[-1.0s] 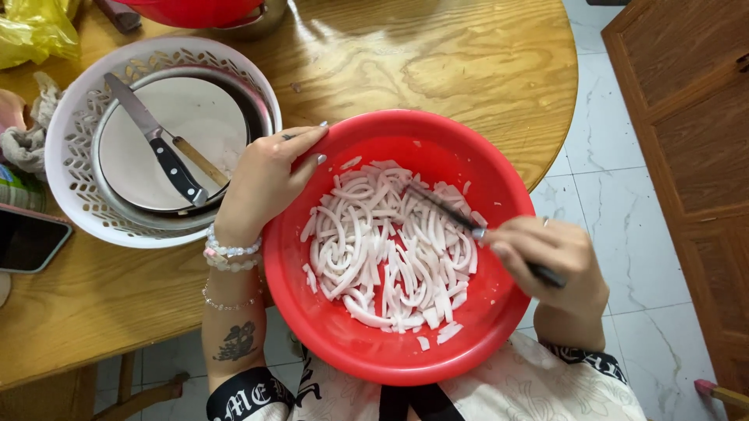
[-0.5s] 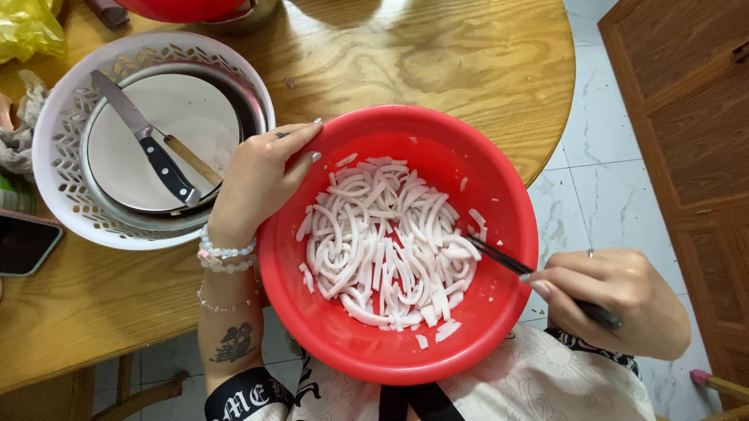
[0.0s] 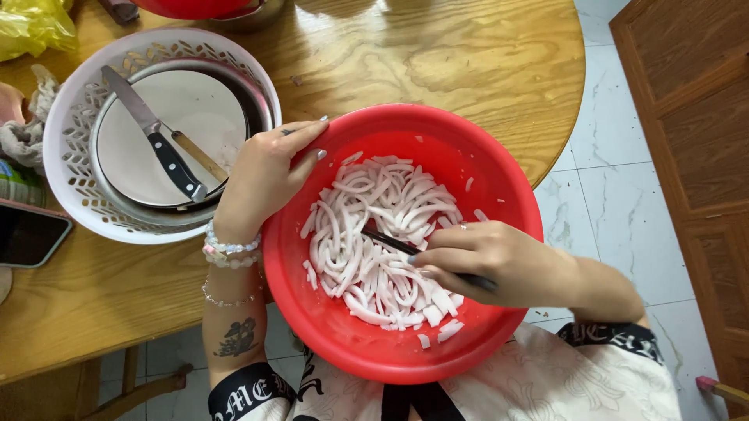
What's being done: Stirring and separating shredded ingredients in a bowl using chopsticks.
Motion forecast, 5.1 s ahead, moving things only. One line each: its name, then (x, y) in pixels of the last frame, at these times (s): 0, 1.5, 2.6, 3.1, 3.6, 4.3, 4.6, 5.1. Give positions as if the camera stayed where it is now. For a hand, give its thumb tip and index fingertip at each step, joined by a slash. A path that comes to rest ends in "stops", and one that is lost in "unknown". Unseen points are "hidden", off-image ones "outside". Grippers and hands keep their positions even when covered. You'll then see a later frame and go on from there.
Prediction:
pair of black chopsticks: (426, 257) (516, 230) (399, 287) (452, 216) (536, 260) (397, 240) (435, 322) (466, 191)
right hand: (427, 267)/(422, 268) (508, 240)/(502, 235) (400, 303)/(410, 304) (446, 221)/(470, 231) (526, 275)/(519, 270) (388, 256)/(386, 252) (436, 346)/(436, 339) (456, 195)/(475, 206)

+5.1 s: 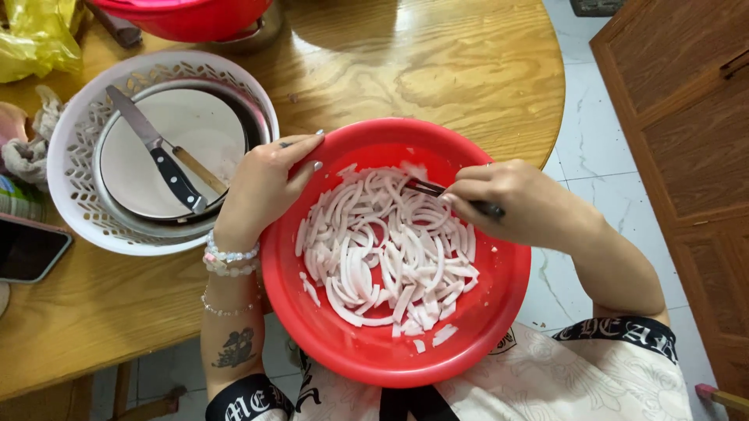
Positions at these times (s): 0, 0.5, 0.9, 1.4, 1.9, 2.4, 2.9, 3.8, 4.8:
pair of black chopsticks: (455, 198) (503, 280) (395, 229) (440, 342) (451, 193) (510, 260) (387, 241) (467, 232) (424, 257)
pile of white shredded strips: (387, 250) (384, 257) (386, 266) (388, 264) (391, 258) (386, 257) (373, 260) (386, 246) (381, 249)
right hand: (446, 201)/(464, 211) (494, 293)/(486, 290) (396, 240)/(376, 237) (451, 364)/(435, 358) (445, 196)/(470, 208) (504, 260)/(531, 276) (381, 250)/(373, 251) (464, 241)/(455, 240) (418, 269)/(415, 270)

